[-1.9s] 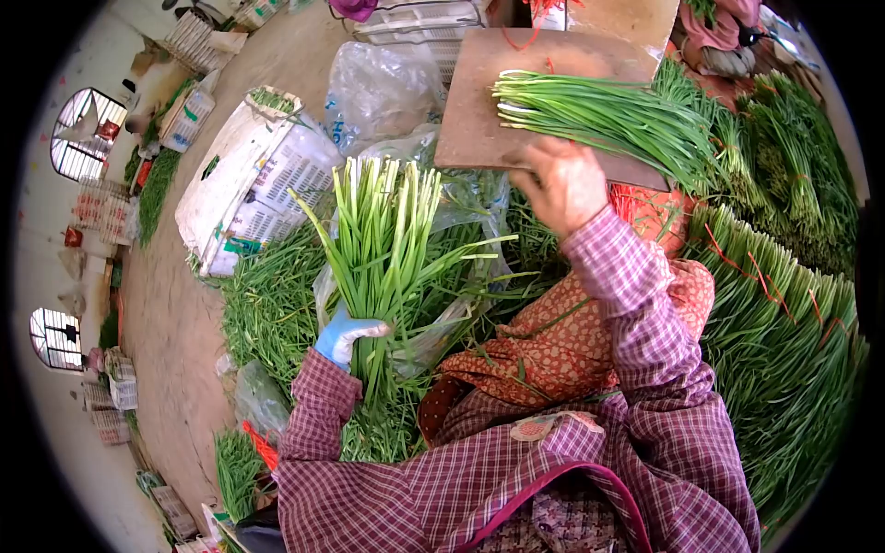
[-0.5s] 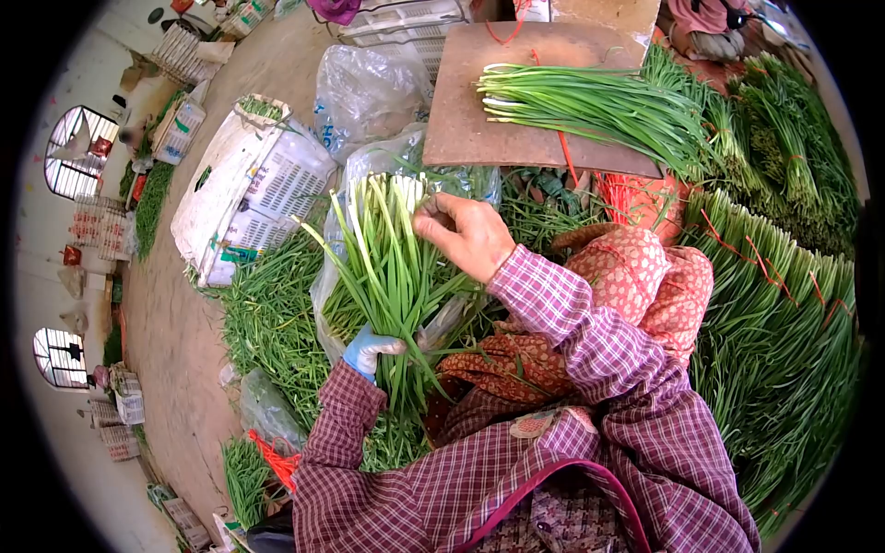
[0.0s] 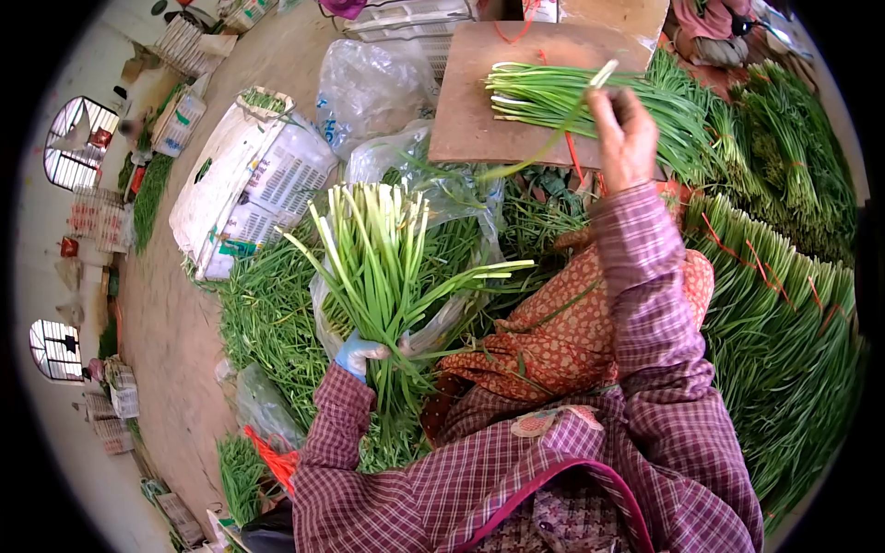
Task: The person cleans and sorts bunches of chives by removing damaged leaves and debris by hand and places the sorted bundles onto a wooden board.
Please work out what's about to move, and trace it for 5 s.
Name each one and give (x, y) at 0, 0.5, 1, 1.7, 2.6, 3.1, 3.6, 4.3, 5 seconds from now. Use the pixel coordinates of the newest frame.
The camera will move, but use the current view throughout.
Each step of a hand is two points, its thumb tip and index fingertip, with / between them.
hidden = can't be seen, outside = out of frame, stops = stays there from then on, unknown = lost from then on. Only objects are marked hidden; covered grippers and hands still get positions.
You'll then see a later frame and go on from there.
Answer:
bunch of green chives: (383, 290) (391, 281) (391, 283) (423, 266) (427, 262) (417, 265) (425, 260) (424, 259) (378, 240)
single chive stalk: (560, 134) (578, 151) stops
left hand: (385, 352)/(398, 337) (396, 349)/(409, 331) (389, 350)/(406, 331) (422, 329)/(431, 317) (437, 325)/(436, 289) (427, 330)/(425, 294) (436, 319)/(425, 290) (431, 320)/(407, 295) (396, 293)/(394, 264)
right hand: (592, 94)/(588, 97) (437, 229)/(446, 189) (550, 177)/(566, 177) (480, 182)/(495, 173) (474, 199)/(484, 181) (593, 137)/(599, 136) (469, 226)/(480, 209) (444, 238)/(456, 220) (458, 259)/(482, 184)

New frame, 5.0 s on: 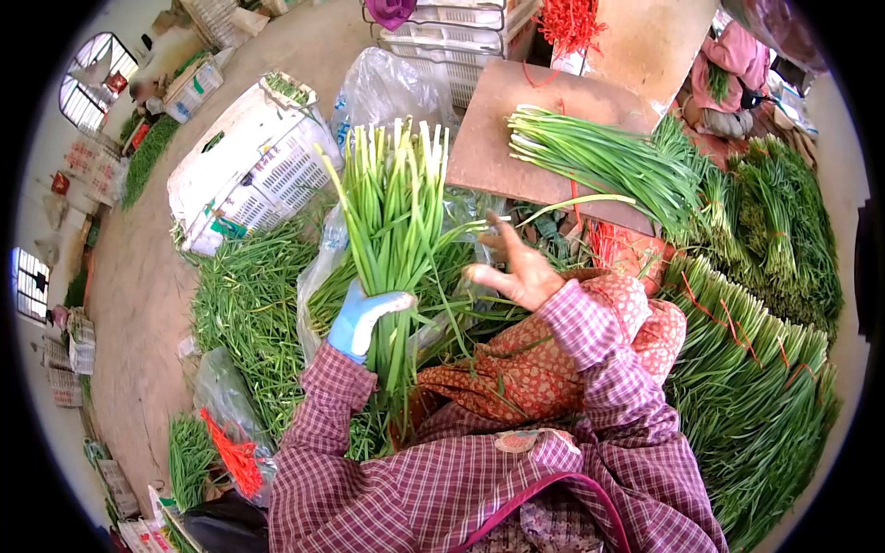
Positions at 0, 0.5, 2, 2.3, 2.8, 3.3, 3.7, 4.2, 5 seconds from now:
bunch of green chives: (391, 246) (512, 228) (469, 290) (521, 270) (467, 308) (466, 323) (467, 325) (472, 325) (474, 325)
single chive stalk: hidden hidden (501, 244) (543, 231) (487, 263) (486, 273) (517, 279) (539, 227) (494, 271)
left hand: (401, 299)/(400, 272) (519, 338)/(476, 243) (368, 248)/(403, 216) (332, 280)/(374, 253) (367, 275)/(415, 225) (370, 272)/(423, 215) (375, 280)/(424, 218) (384, 274)/(428, 222) (412, 251)/(436, 220)
right hand: (470, 276)/(495, 213) (497, 233)/(479, 223) (485, 330)/(470, 300) (514, 294)/(501, 289) (477, 349)/(462, 315) (508, 300)/(485, 256) (506, 253)/(500, 244) (533, 221)/(530, 219) (527, 226)/(532, 218)

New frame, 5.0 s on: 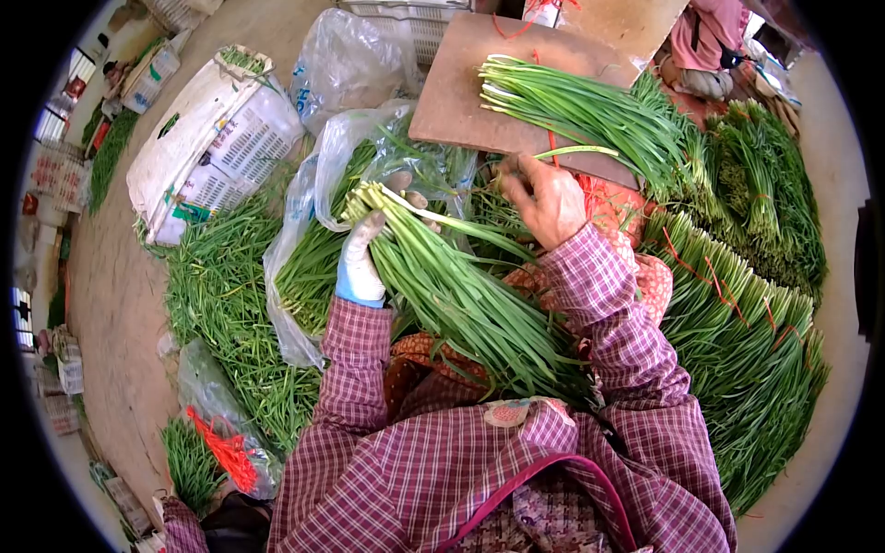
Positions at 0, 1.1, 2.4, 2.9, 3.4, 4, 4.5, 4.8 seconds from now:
bunch of green chives: (449, 290) (398, 250) (341, 137) (340, 95) (323, 94) (337, 84) (352, 102) (354, 108)
left hand: (374, 213)/(400, 177) (326, 161)/(342, 116) (228, 34)/(255, 24) outside (211, 2)/outside (182, 3)/outside (187, 14)/outside (192, 10)/outside
right hand: (502, 178)/(507, 170) (438, 238)/(442, 222) (562, 72)/(533, 62) (391, 139)/(410, 129) (520, 200)/(519, 184) (513, 256)/(507, 244) (503, 155)/(508, 138) (470, 145)/(474, 131)

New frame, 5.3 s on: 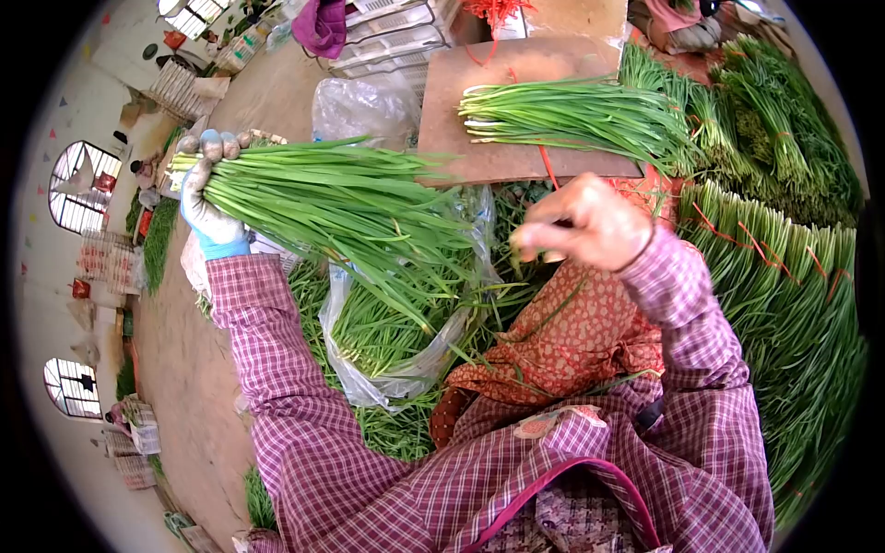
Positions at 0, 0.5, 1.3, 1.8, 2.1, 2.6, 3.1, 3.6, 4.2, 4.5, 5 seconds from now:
bunch of green chives: (329, 207) (338, 203) (362, 209) (389, 217) (398, 220) (361, 216) (359, 195) (351, 195) (381, 172) (383, 174) (395, 215)
left hand: (202, 167)/(194, 145) (192, 170)/(181, 154) (231, 148)/(228, 125) (289, 137)/(291, 115) (303, 137)/(303, 117) (279, 129)/(279, 120) (293, 100)/(297, 95) (313, 99)/(304, 98) (357, 76)/(357, 80) (369, 77)/(363, 83) (383, 115)/(375, 98)
right hand: (518, 241)/(528, 250) (440, 217)/(445, 211) (450, 207)/(456, 224) (432, 153)/(419, 158) (438, 119)/(424, 123) (476, 235)/(487, 226) (406, 232)/(418, 220) (451, 286)/(456, 281) (370, 198)/(392, 166) (380, 179)/(403, 164) (433, 107)/(424, 140)

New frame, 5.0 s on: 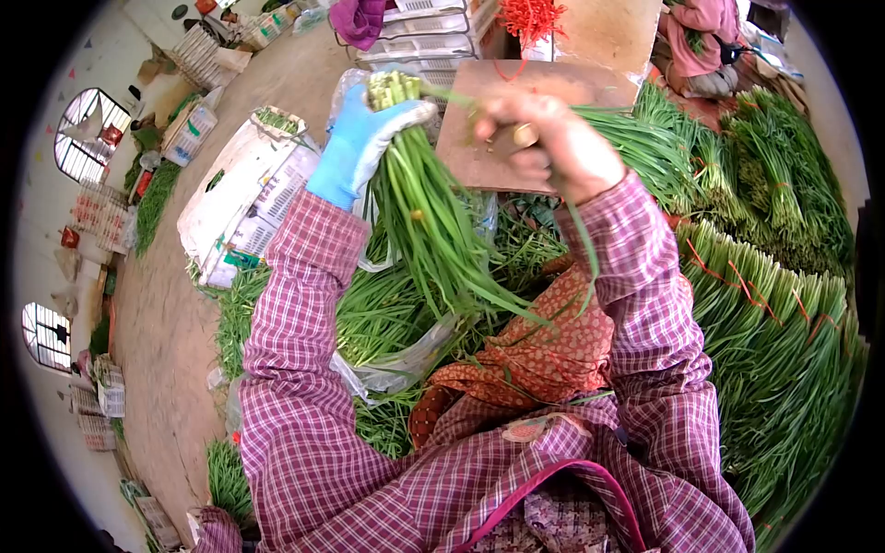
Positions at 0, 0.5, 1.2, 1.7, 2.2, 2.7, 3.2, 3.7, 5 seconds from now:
bunch of green chives: (422, 200) (434, 208) (452, 214) (538, 290) (532, 292) (528, 290) (526, 289) (526, 289) (536, 296)
left hand: (430, 105)/(421, 89) (431, 101)/(426, 85) (581, 269)/(582, 265) (624, 379)/(621, 371) (614, 388)/(617, 377) (610, 389)/(616, 377) (608, 390)/(616, 379) (608, 389)/(618, 379) (626, 375)/(629, 368)
right hand: (487, 104)/(473, 132) (430, 159)/(448, 147) (592, 174)/(586, 169) (588, 279)/(586, 272) (563, 296)/(552, 288) (573, 297)/(561, 292) (548, 302)/(548, 281) (552, 302)/(561, 286) (605, 216)/(616, 217)

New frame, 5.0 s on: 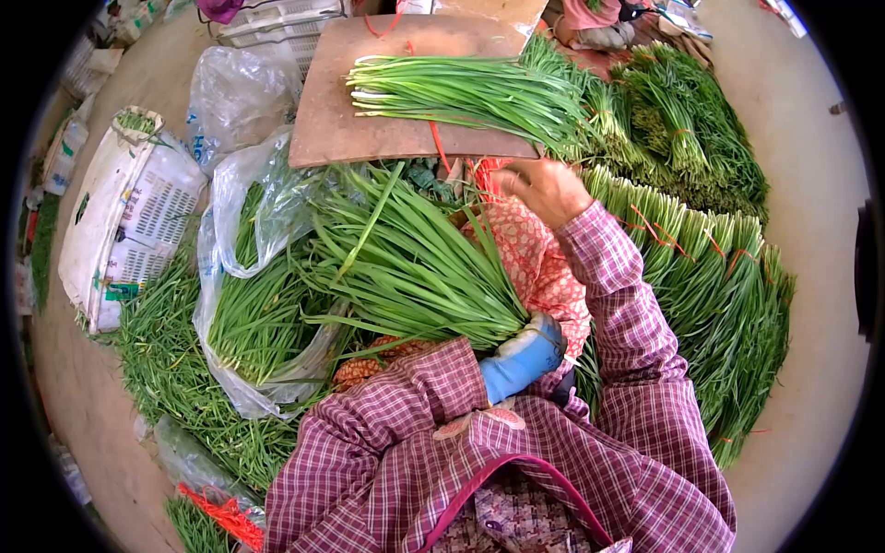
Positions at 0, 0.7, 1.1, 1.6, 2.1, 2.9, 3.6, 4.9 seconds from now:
bunch of green chives: (426, 270) (428, 265) (406, 263) (408, 265) (428, 263) (420, 272) (259, 246) (206, 166)
left hand: (541, 336)/(543, 329) (550, 347)/(547, 341) (536, 359)/(536, 353) (534, 362)/(536, 356) (548, 354)/(553, 347) (550, 355)/(560, 347) (79, 206)/(73, 182) (119, 99)/(119, 91)
right hand: (497, 176)/(508, 174) (463, 159)/(470, 154) (403, 298)/(408, 280) (423, 285)/(432, 262) (399, 169)/(391, 154) (417, 227)/(422, 219) (367, 200)/(355, 89) (236, 217)/(259, 201)

